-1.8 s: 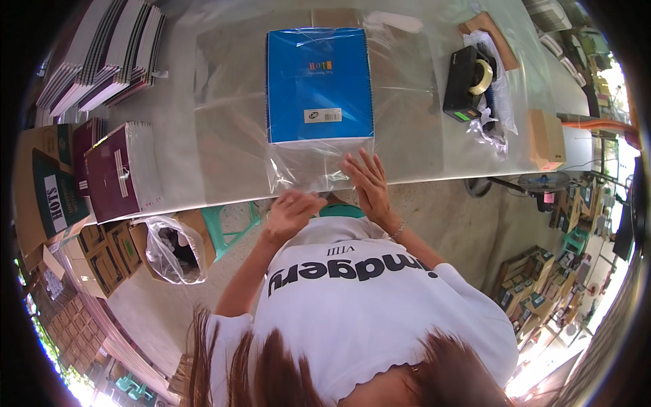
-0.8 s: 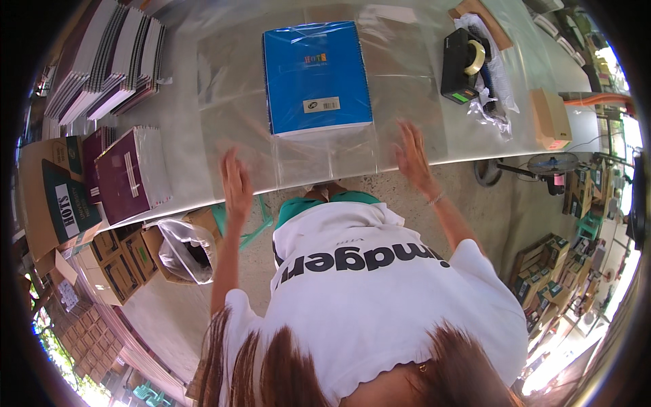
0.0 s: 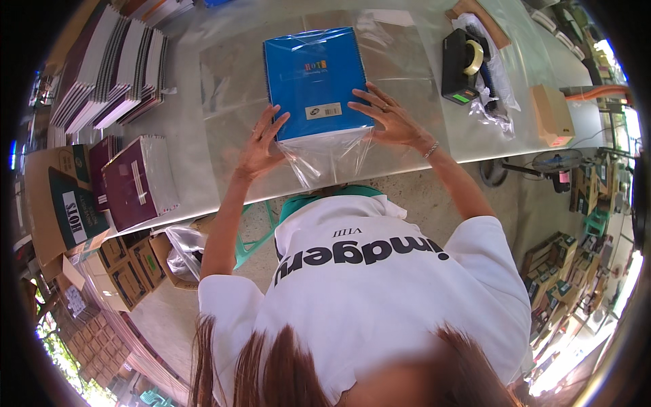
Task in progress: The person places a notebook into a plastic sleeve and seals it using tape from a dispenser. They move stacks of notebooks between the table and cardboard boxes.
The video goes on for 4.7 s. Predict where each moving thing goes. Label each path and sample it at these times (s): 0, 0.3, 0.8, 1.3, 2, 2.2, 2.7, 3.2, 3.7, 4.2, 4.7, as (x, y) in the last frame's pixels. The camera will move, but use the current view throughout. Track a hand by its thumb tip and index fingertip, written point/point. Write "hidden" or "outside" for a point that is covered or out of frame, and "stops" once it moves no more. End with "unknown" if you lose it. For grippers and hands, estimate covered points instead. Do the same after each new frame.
clear plastic wrapping sheet: (320, 110) (320, 107) (320, 107) (322, 108) (319, 109) (320, 108) (318, 89) (317, 85) stops
piece of clear tape: hidden hidden hidden hidden hidden hidden hidden hidden hidden (466, 94) (363, 97)
left hand: (295, 157)/(289, 116) (309, 141)/(297, 106) (302, 143)/(312, 126) (307, 156)/(318, 138) (315, 157)/(319, 139) (313, 152)/(314, 141) (316, 133)/(315, 120) (317, 137)/(316, 129) (319, 123)/(314, 124) (318, 116)/(315, 117) (321, 117)/(308, 118)
right hand: (365, 140)/(351, 103) (351, 137)/(348, 103) (361, 139)/(349, 129) (358, 150)/(343, 139) (340, 159)/(336, 151) (335, 154)/(335, 150) (334, 132)/(330, 122) (346, 137)/(345, 124) (474, 83)/(472, 86) (471, 100)/(467, 102) (369, 98)/(374, 99)

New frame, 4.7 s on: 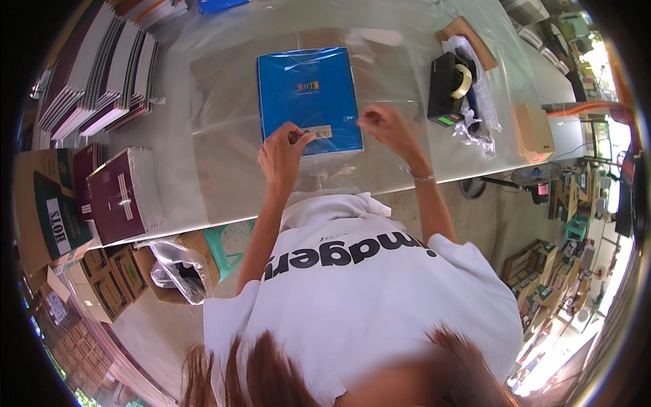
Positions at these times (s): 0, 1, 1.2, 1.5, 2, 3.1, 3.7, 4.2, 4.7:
notebook stack with blue and maroon covers: (308, 101) (308, 100) (307, 100) (308, 101) (307, 104) (312, 101) (118, 196) (116, 201) (117, 203)
clear plastic wrapping sheet: (309, 104) (308, 101) (307, 102) (308, 103) (307, 105) (309, 102) (111, 203) (113, 203) hidden
piece of clear tape: (353, 120) (311, 130) (316, 130) hidden hidden hidden hidden hidden hidden
left hand: (311, 138)/(298, 138) (306, 133)/(304, 126) (318, 164)/(311, 134) (311, 173)/(299, 141) (283, 174)/(294, 170) (256, 166)/(303, 142) (80, 262)/(93, 218) (84, 251)/(97, 226) (101, 223)/(108, 215)
right hand: (359, 121)/(363, 121) (315, 133)/(324, 127) (317, 128)/(332, 122) (324, 132)/(339, 119) (303, 68)/(299, 55) (305, 50)/(305, 47) (156, 141)/(121, 172) (148, 180)/(133, 195) (94, 153)/(110, 140)

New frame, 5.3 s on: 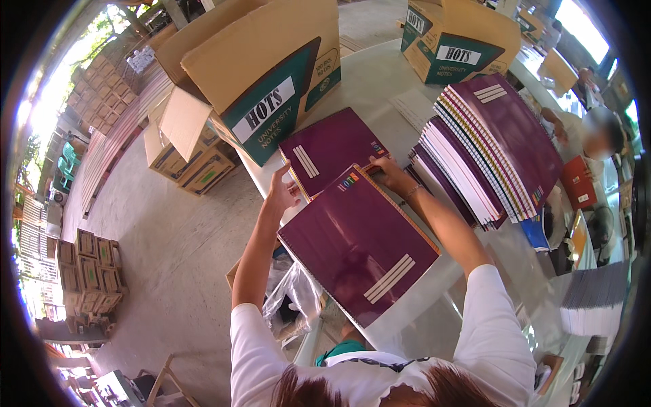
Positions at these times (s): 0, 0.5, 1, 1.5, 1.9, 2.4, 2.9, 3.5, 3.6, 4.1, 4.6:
notebook stack with blue and maroon covers: (334, 150) (328, 147) (296, 113) (512, 341) (530, 381) (484, 371) (477, 375) (470, 371) (471, 372) (486, 370) (489, 358)
left hand: (286, 160)/(300, 179) (304, 154)/(303, 151) (254, 130)/(257, 123) (323, 402)/(325, 303) (482, 353)/(500, 316) (464, 369)/(479, 350) (446, 365)/(462, 352) (432, 361)/(447, 353) (431, 362)/(446, 355) (456, 365)/(467, 347) (487, 341)/(477, 326)
right hand: (372, 179)/(368, 159) (368, 168)/(367, 158) (363, 139)/(385, 97) (462, 383)/outside outside/(549, 399) (468, 383)/(487, 370) (467, 387)/(482, 377) (460, 387)/(466, 378) (463, 386)/(469, 377) (473, 387)/(486, 376) (493, 369)/(487, 357)

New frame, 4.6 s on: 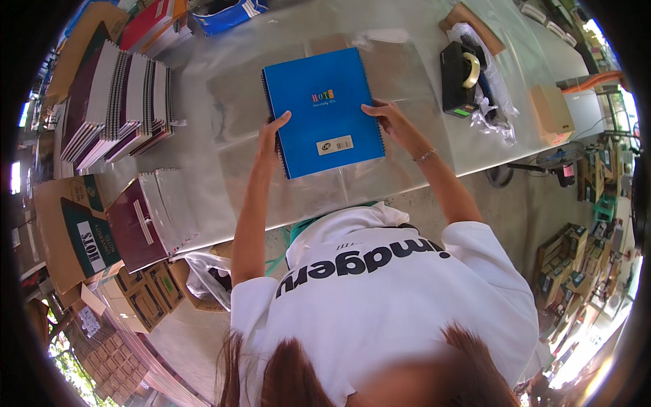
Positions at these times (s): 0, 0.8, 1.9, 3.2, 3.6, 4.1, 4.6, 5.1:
clear plastic wrapping sheet: (325, 127) (325, 127) (329, 128) (320, 116) (325, 113) stops
left hand: (291, 111)/(289, 111) (292, 113)/(287, 113) (243, 189)/(230, 183) (286, 98)/(288, 104) (317, 102)/(317, 108) (302, 120)/(307, 111) (333, 135)/(321, 87) (337, 137)/(324, 85)
right hand: (363, 106)/(358, 105) (360, 105)/(362, 104) (430, 135)/(441, 129) (342, 88)/(345, 96) (331, 101)/(332, 107) (330, 99)/(330, 106) (329, 94)/(331, 100) (326, 99)/(330, 102)

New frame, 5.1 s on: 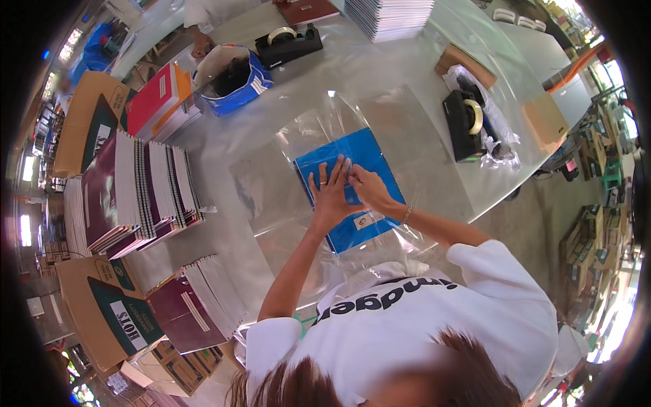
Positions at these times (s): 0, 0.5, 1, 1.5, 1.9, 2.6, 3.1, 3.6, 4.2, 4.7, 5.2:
piece of clear tape: hidden hidden hidden hidden (471, 157) (334, 176) hidden hidden hidden hidden hidden
left hand: (366, 208)/(346, 161) (363, 207)/(339, 159) (336, 198)/(324, 177) (335, 196)/(322, 175) (336, 197)/(323, 175) (341, 199)/(325, 176) (292, 157)/(263, 134) (270, 126)/(263, 116) (305, 164)/(284, 150) (290, 149)/(285, 145) (300, 138)/(302, 137)
right hand: (350, 174)/(353, 176) (360, 194)/(345, 178) (389, 157)/(393, 136) (473, 136)/(471, 140) (475, 159)/(473, 163) (331, 189)/(336, 182) (329, 134)/(335, 122) (349, 103)/(354, 82) (351, 143)/(357, 116) (357, 133)/(367, 113) (359, 130)/(369, 110)

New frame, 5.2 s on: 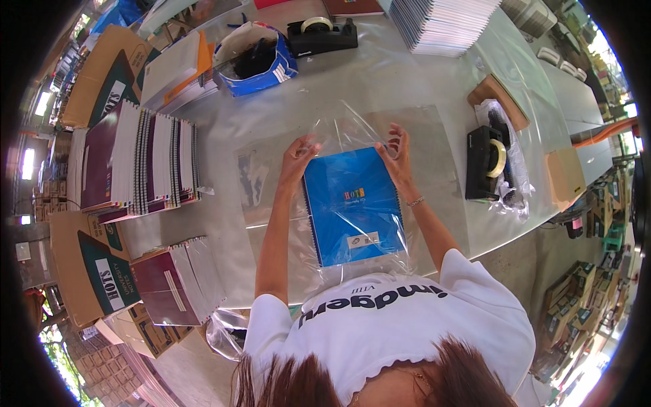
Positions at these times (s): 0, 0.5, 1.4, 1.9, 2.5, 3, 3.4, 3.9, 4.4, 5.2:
left hand: (312, 140)/(314, 138) (314, 163)/(312, 154) (317, 152)/(312, 145) (366, 161)/(347, 150) (354, 158)/(341, 142) (358, 155)/(347, 146) (339, 159)/(332, 149) (326, 157)/(322, 152) (329, 159)/(329, 156) (319, 174)/(334, 156)
right hand: (375, 144)/(391, 125) (366, 147)/(366, 141) (356, 145)/(359, 145) (343, 134)/(346, 129) (337, 129)/(334, 128) (332, 130)/(331, 129) (334, 133)/(334, 134) (335, 143)/(333, 141) (358, 159)/(353, 151) (489, 175)/(485, 179)

